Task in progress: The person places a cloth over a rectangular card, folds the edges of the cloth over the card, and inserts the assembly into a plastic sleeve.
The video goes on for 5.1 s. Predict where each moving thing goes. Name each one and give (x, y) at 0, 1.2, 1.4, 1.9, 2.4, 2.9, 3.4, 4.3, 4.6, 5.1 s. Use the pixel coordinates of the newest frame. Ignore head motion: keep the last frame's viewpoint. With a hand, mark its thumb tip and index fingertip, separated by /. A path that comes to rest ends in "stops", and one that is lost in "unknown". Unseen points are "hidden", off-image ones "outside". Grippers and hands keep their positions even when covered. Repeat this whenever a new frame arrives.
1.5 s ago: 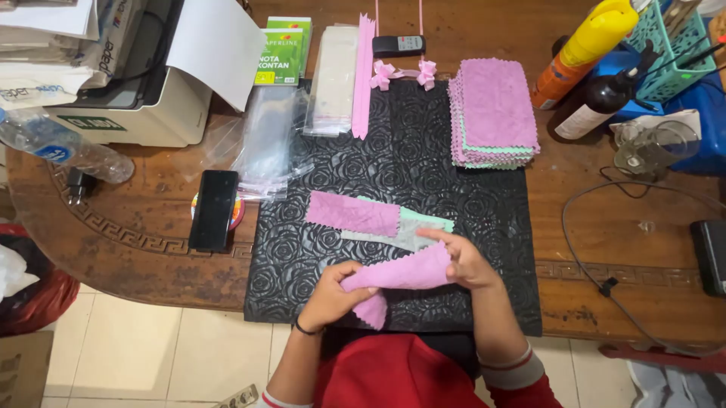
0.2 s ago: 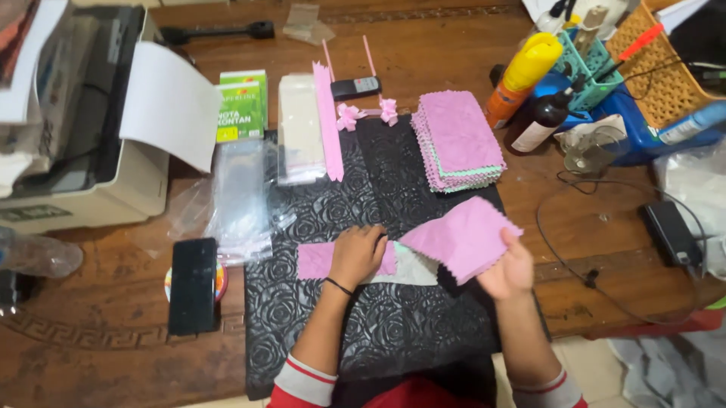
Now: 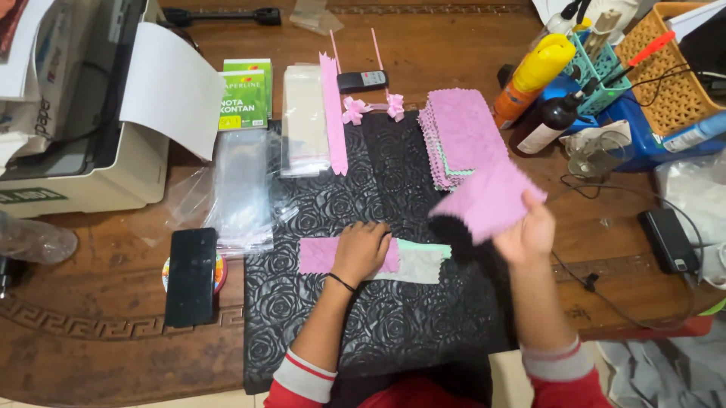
pink cloth with zigzag edges: (490, 201) (469, 129) stops
pink cloth with zigzag edges: (331, 255) (331, 255) (336, 250) (356, 240) (389, 249) (394, 235) (381, 239) (388, 231) (398, 272) (383, 234)
left hand: (389, 236)/(389, 231) (392, 235)/(388, 230) (392, 250)/(380, 236) (351, 207)/(356, 205) (424, 252)/(406, 224) (378, 224)/(376, 232) (352, 208)/(372, 205) (391, 231)/(382, 212) (391, 234)/(385, 217) (347, 203)/(354, 209)
right hand: (528, 184)/(505, 169) (511, 140)/(490, 131) (520, 168)/(529, 157) (399, 233)/(394, 209) (410, 230)/(419, 238) (433, 213)/(422, 215) (427, 219)/(438, 199) (406, 231)/(399, 211) (409, 247)/(395, 245) (438, 218)/(433, 226)

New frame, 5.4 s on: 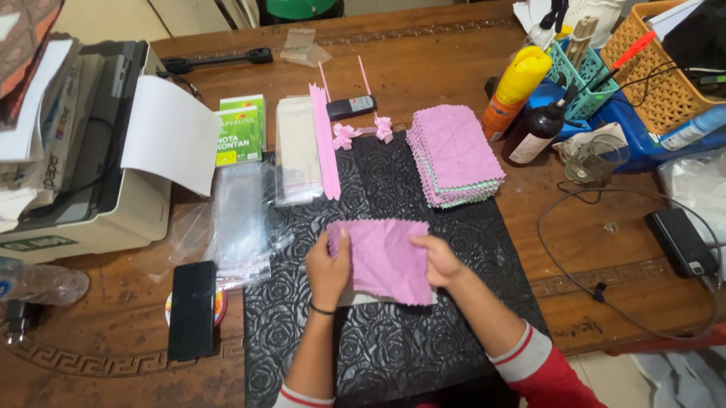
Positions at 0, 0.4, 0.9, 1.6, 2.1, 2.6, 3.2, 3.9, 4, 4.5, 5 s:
pink cloth with zigzag edges: (382, 260) (428, 213) (449, 122) (452, 145) (455, 150) stops
pink cloth with zigzag edges: (365, 298) (365, 298) (365, 298) (365, 298) (386, 303) (376, 307) (363, 246) (390, 269) (393, 267) (400, 279) (399, 261)
left hand: (344, 235)/(341, 238) (364, 243)/(354, 241) (365, 249)/(357, 241) (363, 246)/(355, 240) (385, 270)/(378, 273) (390, 276)/(375, 278) (355, 250)/(344, 248) (381, 257)/(368, 249) (378, 255)/(370, 247) (395, 275)/(390, 256) (367, 244)/(360, 236)
right hand: (405, 239)/(392, 241) (457, 193)/(439, 184) (480, 129)/(473, 116) (496, 154)/(489, 147) (414, 293)/(408, 269) (410, 285)/(410, 284) (406, 227)/(407, 218) (403, 240)/(401, 220) (414, 240)/(407, 210) (429, 244)/(397, 227) (419, 233)/(416, 226)

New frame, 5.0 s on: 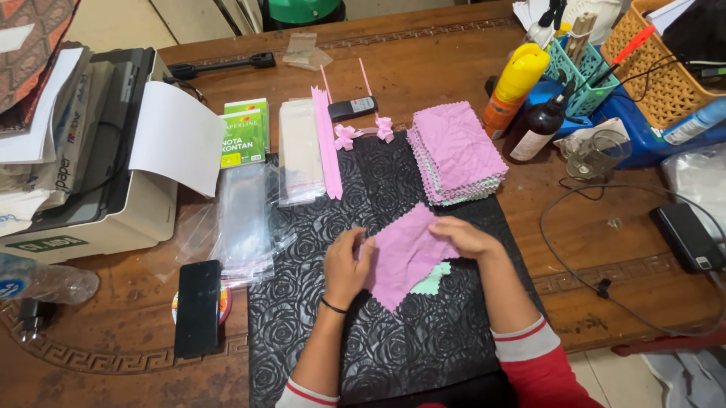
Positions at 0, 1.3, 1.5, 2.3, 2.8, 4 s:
pink cloth with zigzag edges: (404, 254) (456, 137) (455, 142) (450, 148) stops
mint green cloth with zigzag edges: (430, 280) (430, 280) (430, 280) (407, 260) (384, 266) (380, 240)
left hand: (372, 238)/(365, 231) (382, 251)/(373, 244) (383, 250)/(375, 244) (416, 293)/(402, 259) (400, 262)/(390, 258) (347, 235)/(355, 241)
right hand: (425, 228)/(421, 222) (485, 141)/(470, 133) (495, 164)/(495, 153) (416, 236)/(415, 233) (391, 246)/(398, 243) (412, 228)/(416, 228)

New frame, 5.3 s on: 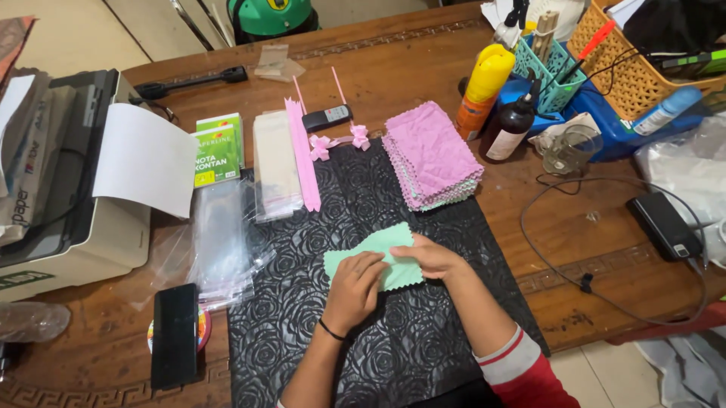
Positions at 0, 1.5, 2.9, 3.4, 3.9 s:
mint green cloth with zigzag edges: (375, 256) (429, 142) (426, 150) stops
mint green cloth with zigzag edges: (394, 273) (394, 273) (357, 253) (353, 247) (376, 259)
left hand: (380, 275)/(388, 264) (364, 261)/(364, 255) (370, 266)/(364, 266) (341, 264)/(339, 269) (391, 291)/(381, 297)
right hand: (389, 250)/(380, 244) (464, 147)/(451, 138) (365, 263)/(365, 259) (377, 248)/(372, 266) (389, 239)/(386, 252)

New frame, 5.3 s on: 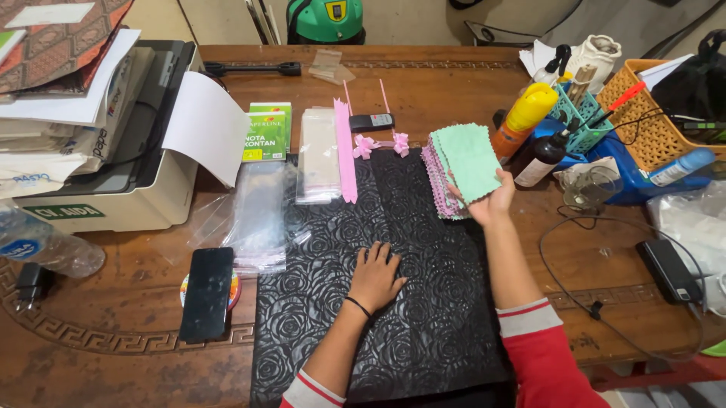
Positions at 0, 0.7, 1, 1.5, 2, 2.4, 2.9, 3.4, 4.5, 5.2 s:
mint green cloth with zigzag edges: (468, 162) (475, 163) (475, 163) (475, 163) (475, 163) (475, 163) (473, 165) (471, 159) (394, 310) (393, 307)
left hand: (405, 280)/(399, 258) (393, 257)/(389, 246) (368, 242)/(363, 236) (372, 311)/(380, 328) (418, 372)/(452, 354) (348, 329)/(388, 307) (373, 348)/(380, 352) (372, 347)/(375, 348) (364, 327)/(347, 300) (383, 358)/(366, 330)
right hand: (495, 166)/(477, 158) (437, 255)/(425, 236) (403, 260)/(395, 253) (460, 299)/(465, 320) (487, 388)/(455, 388) (465, 348)/(434, 333) (468, 222)/(470, 212) (481, 192)/(477, 195) (467, 310)/(466, 299) (441, 331)/(433, 330)

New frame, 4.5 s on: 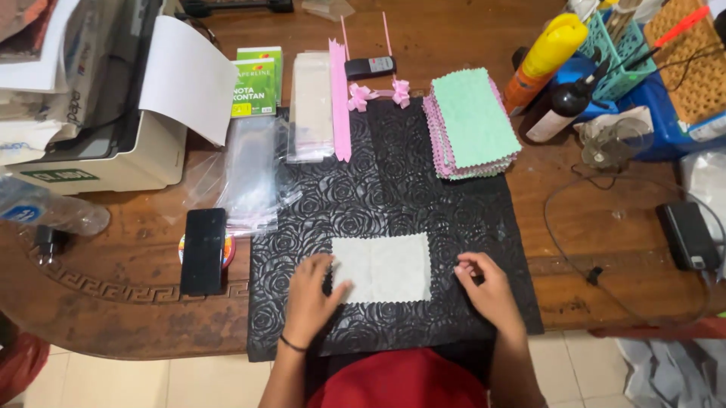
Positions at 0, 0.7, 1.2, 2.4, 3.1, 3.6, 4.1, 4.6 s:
clear plastic sleeve: hidden hidden hidden hidden hidden hidden (247, 174) (252, 191)
left hand: (351, 285)/(335, 259) (369, 312)/(354, 286) (353, 289)/(352, 285) (349, 257)/(338, 258) (387, 297)/(385, 266) (304, 246)/(308, 240) (253, 224)/(259, 228) (261, 228)/(267, 230)
right hand: (456, 270)/(457, 260) (428, 288)/(420, 288) (433, 277)/(428, 270) (427, 251)/(432, 245) (406, 287)/(399, 267) (408, 289)/(403, 270) stops

